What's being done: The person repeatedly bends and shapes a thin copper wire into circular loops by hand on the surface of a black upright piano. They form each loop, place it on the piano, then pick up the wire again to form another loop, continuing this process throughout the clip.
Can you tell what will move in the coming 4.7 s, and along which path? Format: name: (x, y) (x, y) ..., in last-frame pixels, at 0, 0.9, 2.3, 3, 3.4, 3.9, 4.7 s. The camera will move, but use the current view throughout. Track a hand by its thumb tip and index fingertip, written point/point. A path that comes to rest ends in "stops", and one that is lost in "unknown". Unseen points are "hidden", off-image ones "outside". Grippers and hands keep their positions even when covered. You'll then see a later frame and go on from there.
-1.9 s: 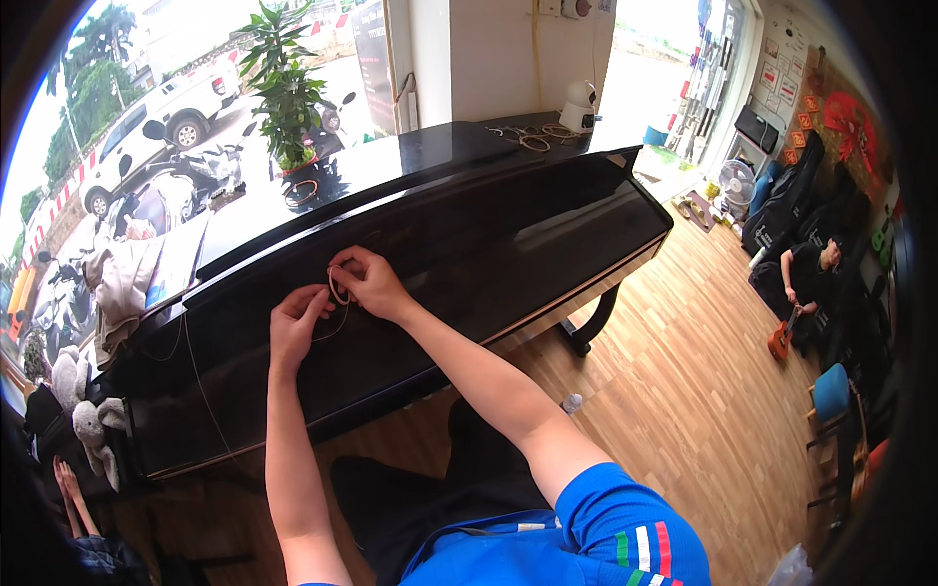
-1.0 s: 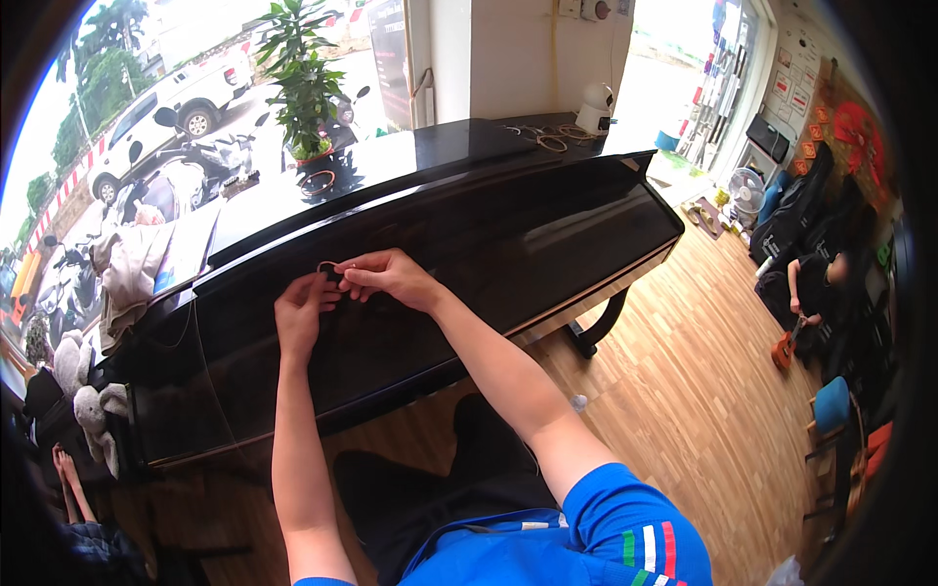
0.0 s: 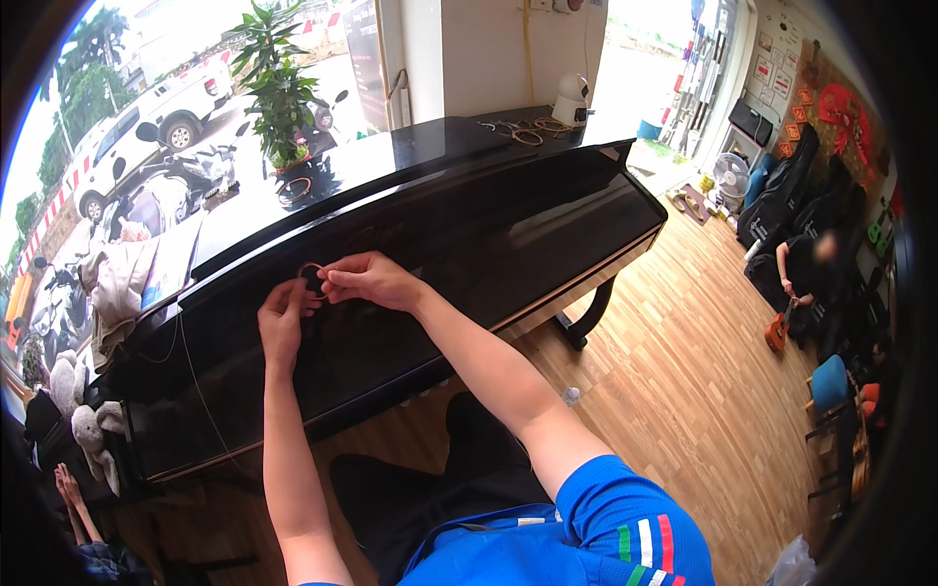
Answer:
thin copper wire: (312, 281) (320, 293) (331, 304) (334, 299) (329, 300) (335, 298) (334, 287)
left hand: (301, 285)/(306, 281) (303, 287)/(311, 289) (314, 299)/(332, 300) (320, 291)/(328, 293) (316, 288)/(317, 282) (316, 293)/(319, 275) (340, 313)/(334, 290)
right hand: (335, 267)/(319, 278) (323, 284)/(327, 281) (321, 278)/(320, 286) (325, 272)/(330, 280) (328, 277)/(326, 279) (332, 278)/(333, 276) (338, 262)/(335, 272)

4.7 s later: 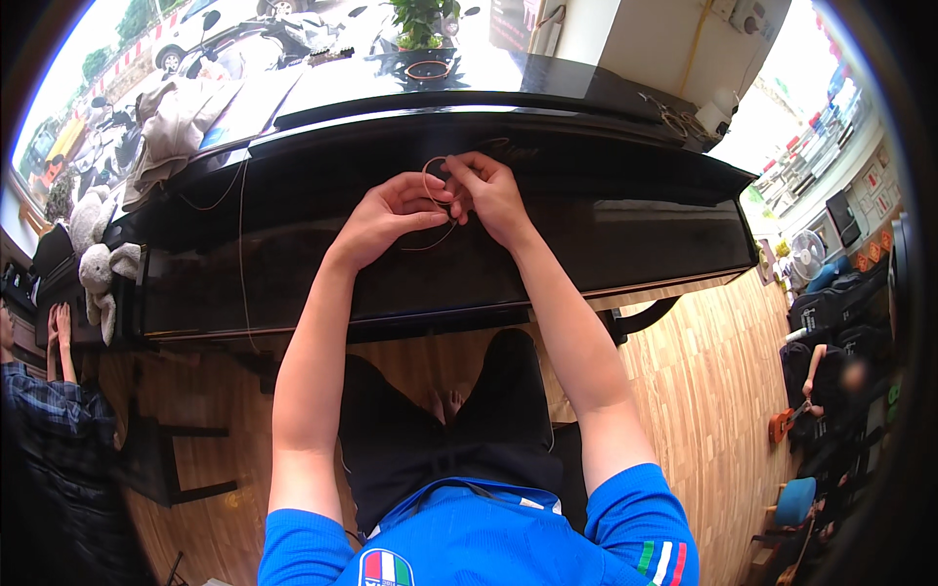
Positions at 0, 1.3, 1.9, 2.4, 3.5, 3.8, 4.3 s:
thin copper wire: (441, 185) (430, 184) (420, 195) (429, 195) (447, 218) (452, 223) (445, 227)
left hand: (440, 214)/(441, 188) (396, 162)/(418, 159) (379, 159)/(422, 151) (400, 175)/(422, 176) (414, 184)/(432, 181) (400, 178)/(429, 189) (414, 196)/(432, 201)
right hand: (454, 160)/(444, 170) (447, 171)/(442, 173) (443, 186)/(436, 188) (442, 173)/(433, 179) (444, 188)/(433, 158) (443, 191)/(428, 170) (449, 193)/(430, 165)

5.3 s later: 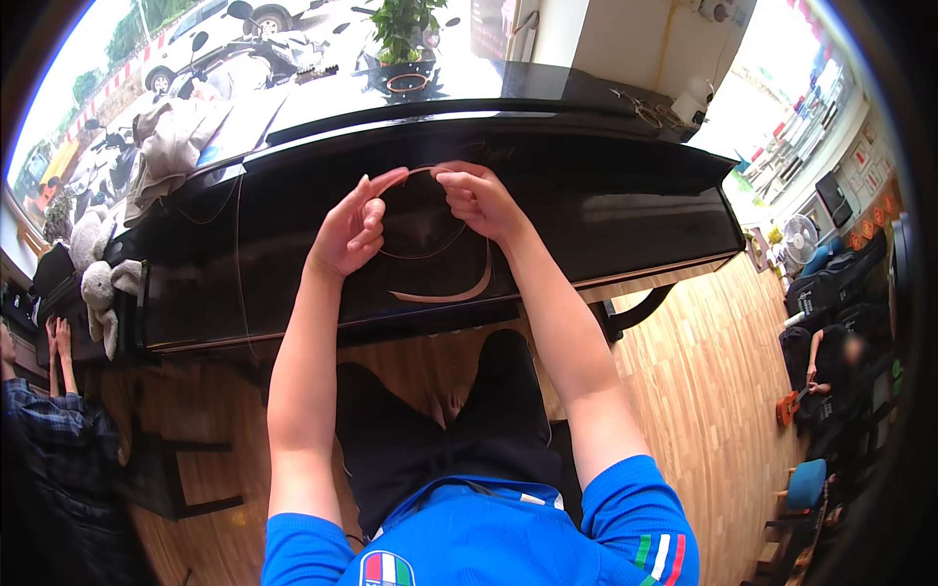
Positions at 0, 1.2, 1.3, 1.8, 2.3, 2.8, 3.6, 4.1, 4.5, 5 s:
thin copper wire: (437, 220) (299, 268) (254, 263) (94, 232) (174, 207) (210, 193) (201, 191) (199, 184) stops
left hand: (357, 175)/(402, 177) (146, 368)/(166, 365) (116, 368)/(128, 354) (78, 441)/(90, 437) (125, 387)/(137, 364) (162, 294)/(171, 281) (203, 266)/(198, 256) (223, 236)/(196, 231) (210, 231)/(180, 233) (329, 183)/(338, 190)
right hand: (444, 177)/(432, 174) (616, 179)/(608, 192) (565, 186)/(559, 191) (300, 1)/outside (299, 41)/(306, 37) (331, 64)/(333, 61) (316, 86)/(301, 67) (456, 88)/(448, 60) (483, 88)/(484, 71) (476, 91)/(481, 77)

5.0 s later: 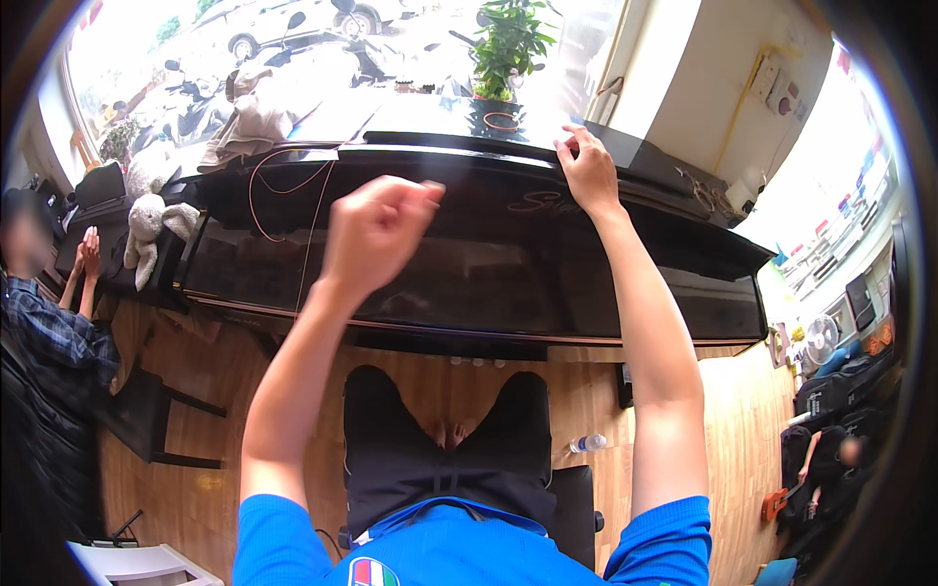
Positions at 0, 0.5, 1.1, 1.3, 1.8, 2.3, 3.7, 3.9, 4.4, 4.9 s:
coiled copper wire: (501, 120) (497, 121) (493, 205) (482, 223) (475, 226) (476, 219) (483, 209) (477, 198) (469, 192) (466, 191)
left hand: (422, 192)/(426, 201) (494, 222)/(473, 236) (475, 191)/(477, 197) (482, 211)/(483, 206) (473, 212)/(477, 210) (465, 199)/(473, 201) (468, 203)/(466, 194) (459, 195)/(461, 192) (451, 190)/(453, 189) (449, 188)/(448, 188)
right hand: (558, 142)/(565, 131) (515, 127)/(517, 122) (509, 204)/(509, 202) (491, 209)/(489, 206) (490, 217)/(483, 213) (497, 216)/(487, 209) (496, 216)/(494, 212) (495, 217)/(496, 213) (492, 220)/(498, 205) (492, 221)/(489, 209)

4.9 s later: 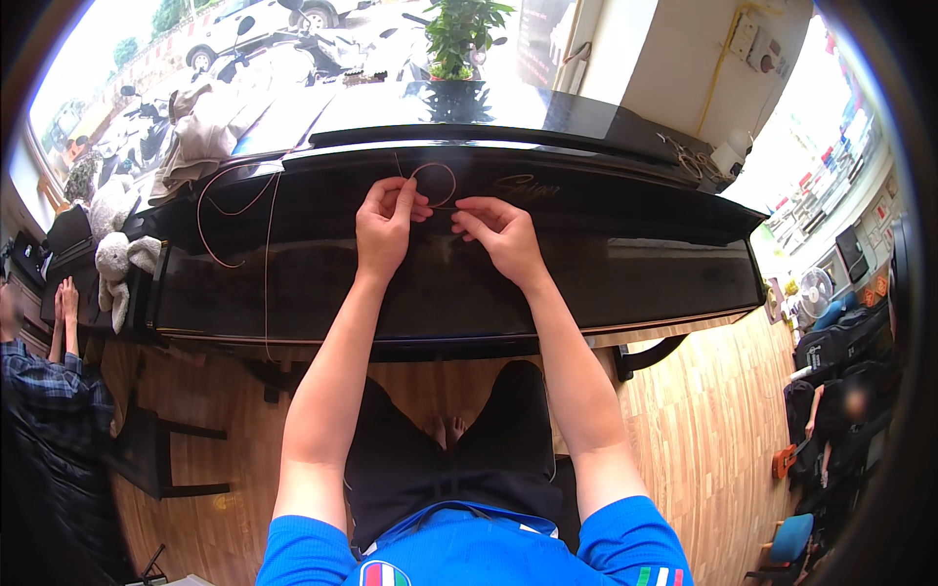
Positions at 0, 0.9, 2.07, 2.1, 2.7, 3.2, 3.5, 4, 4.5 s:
coiled copper wire: (432, 185) (451, 204) (460, 213) (460, 212) (461, 216) (459, 224) (461, 223) (459, 219) (459, 199)
left hand: (412, 184)/(413, 184) (433, 197)/(433, 194) (438, 199)/(444, 194) (438, 200)/(444, 194) (422, 189)/(448, 199) (440, 212)/(443, 206) (443, 223)/(456, 219) (438, 209)/(449, 204) (439, 214)/(445, 202)
right hand: (464, 214)/(460, 201) (469, 213)/(460, 204) (480, 198)/(466, 203) stops

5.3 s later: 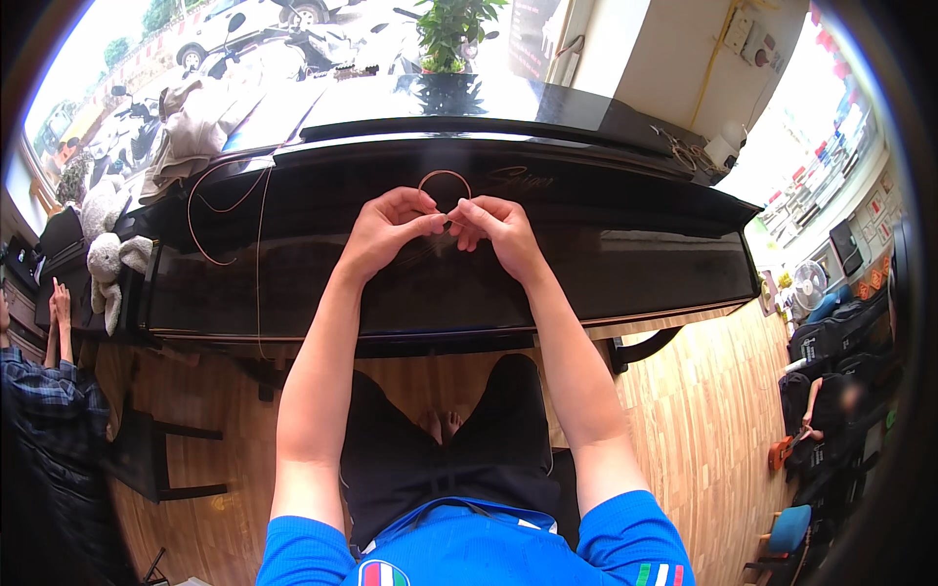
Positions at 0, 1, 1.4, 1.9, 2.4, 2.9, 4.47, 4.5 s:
left hand: (437, 220)/(433, 207) (440, 216)/(442, 190) (446, 224)/(454, 186) (429, 199)/(439, 196) (444, 225)/(450, 210) (423, 194)/(431, 193) (439, 210)/(447, 206) (439, 210)/(446, 206)
right hand: (466, 204)/(452, 219) (465, 203)/(455, 184) (463, 204)/(462, 185) (471, 195)/(462, 206) (480, 190)/(466, 200) (487, 185)/(463, 198) (477, 205)/(469, 187) (476, 204)/(468, 187)

